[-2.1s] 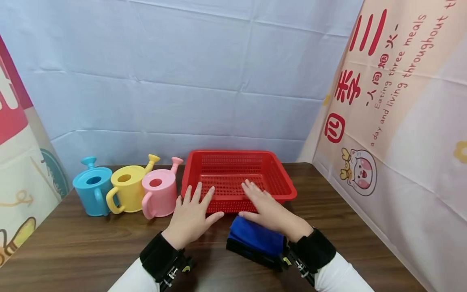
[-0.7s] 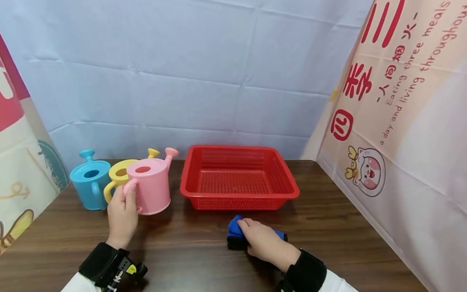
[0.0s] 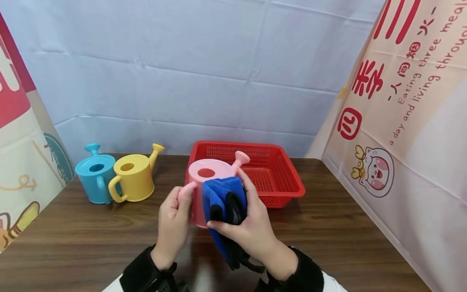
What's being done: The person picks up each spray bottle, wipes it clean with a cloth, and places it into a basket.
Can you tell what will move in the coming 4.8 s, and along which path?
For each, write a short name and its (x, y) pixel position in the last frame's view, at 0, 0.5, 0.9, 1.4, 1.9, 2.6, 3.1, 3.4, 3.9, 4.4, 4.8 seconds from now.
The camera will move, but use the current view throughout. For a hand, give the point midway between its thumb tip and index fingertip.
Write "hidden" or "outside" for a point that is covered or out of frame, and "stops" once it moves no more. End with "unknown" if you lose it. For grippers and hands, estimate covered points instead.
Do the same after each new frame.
pink watering can: (204, 185) (221, 174) (211, 172) (213, 170) (220, 176) (216, 180) (216, 198) (217, 190) (215, 188) (216, 201) (216, 192)
blue and black cloth: (225, 211) (228, 202) (219, 212) (222, 208) (227, 204) (222, 222) (239, 199) (226, 220) (225, 227) (240, 198) (229, 216)
left hand: (198, 194) (214, 198) (204, 190) (208, 192) (215, 196) (204, 192) (211, 199) (203, 195) (201, 192) (208, 199) (206, 197)
right hand: (229, 196) (230, 195) (223, 208) (227, 202) (232, 199) (228, 216) (245, 193) (231, 211) (229, 217) (246, 190) (234, 209)

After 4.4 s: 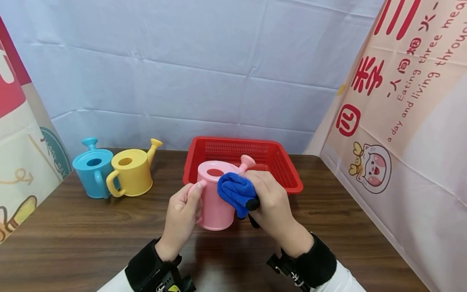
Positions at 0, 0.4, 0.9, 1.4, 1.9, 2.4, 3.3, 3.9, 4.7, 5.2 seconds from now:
pink watering can: (214, 196) (214, 188) (211, 188) (215, 198) (211, 196) (210, 194) (210, 198) (210, 202) (205, 192) (213, 205)
blue and black cloth: (238, 194) (227, 212) (222, 228) (239, 201) (233, 211) (229, 225) (232, 217) (234, 207) (228, 225) (245, 195)
left hand: (206, 195) (203, 192) (195, 188) (202, 194) (199, 191) (191, 189) (197, 195) (194, 197) (184, 188) (195, 198)
right hand: (244, 186) (232, 205) (226, 221) (243, 193) (237, 203) (231, 216) (236, 208) (239, 198) (231, 216) (248, 191)

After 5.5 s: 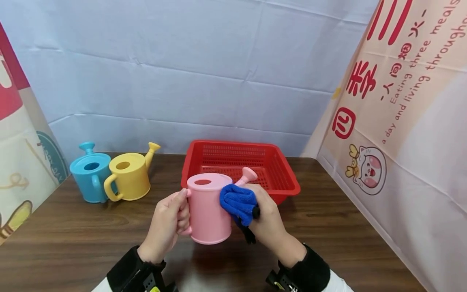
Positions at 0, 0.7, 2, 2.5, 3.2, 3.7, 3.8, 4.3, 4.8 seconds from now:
pink watering can: (209, 208) (207, 197) (214, 207) (204, 197) (213, 208) (201, 195) (204, 197) (217, 210) (206, 194)
blue and black cloth: (239, 205) (239, 212) (251, 203) (244, 215) (250, 206) (242, 217) (242, 215) (256, 199) (237, 214)
left hand: (190, 202) (186, 195) (192, 204) (178, 197) (192, 203) (176, 195) (179, 197) (206, 216) (210, 220)
right hand: (243, 200) (241, 205) (253, 182) (242, 200) (250, 189) (240, 204) (241, 203) (256, 187) (237, 207)

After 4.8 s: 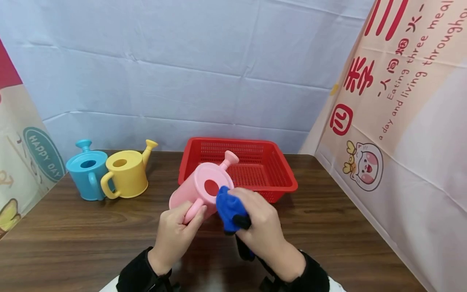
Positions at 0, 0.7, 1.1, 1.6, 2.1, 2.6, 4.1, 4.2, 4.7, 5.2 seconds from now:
pink watering can: (202, 191) (205, 202) (201, 197) (200, 193) (201, 197) (203, 202) (206, 206) (205, 205) (200, 203) (206, 211)
blue and black cloth: (233, 211) (247, 189) (236, 203) (218, 227) (242, 194) (239, 197) (243, 197) (238, 205) (221, 219) (242, 197)
left hand: (206, 216) (209, 228) (205, 223) (204, 222) (205, 226) (210, 228) (213, 232) (213, 231) (212, 231) (214, 238)
right hand: (233, 204) (247, 185) (237, 198) (216, 219) (242, 190) (239, 194) (244, 196) (238, 200) (222, 212) (244, 192)

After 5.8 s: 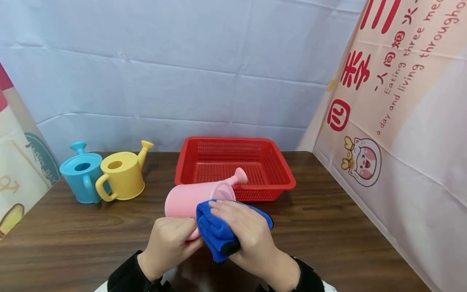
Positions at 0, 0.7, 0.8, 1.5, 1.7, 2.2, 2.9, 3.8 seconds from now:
pink watering can: (194, 202) (200, 212) (200, 215) (200, 223) (199, 225) (225, 260) (201, 226) (221, 262)
blue and black cloth: (217, 230) (247, 206) (248, 213) (243, 239) (233, 239) (213, 229) (237, 256) (214, 232)
left hand: (205, 235) (203, 246) (202, 250) (212, 268) (216, 271) (218, 276) (211, 266) (214, 280)
right hand: (216, 223) (247, 203) (246, 207) (219, 253) (216, 246) (204, 228) (225, 257) (209, 233)

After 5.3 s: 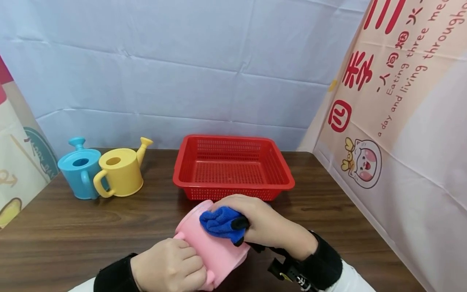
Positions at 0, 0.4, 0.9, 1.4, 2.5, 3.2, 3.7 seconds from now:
pink watering can: (212, 245) (201, 230) (200, 223) (206, 234) (198, 220) (202, 235) (198, 234)
blue and black cloth: (225, 224) (239, 235) (238, 240) (225, 211) (238, 236) (237, 221) (236, 224)
left hand: (208, 281) (203, 267) (200, 262) (198, 270) (190, 248) (191, 262) (185, 260)
right hand: (224, 223) (235, 235) (235, 239) (224, 213) (237, 236) (234, 212) (228, 208)

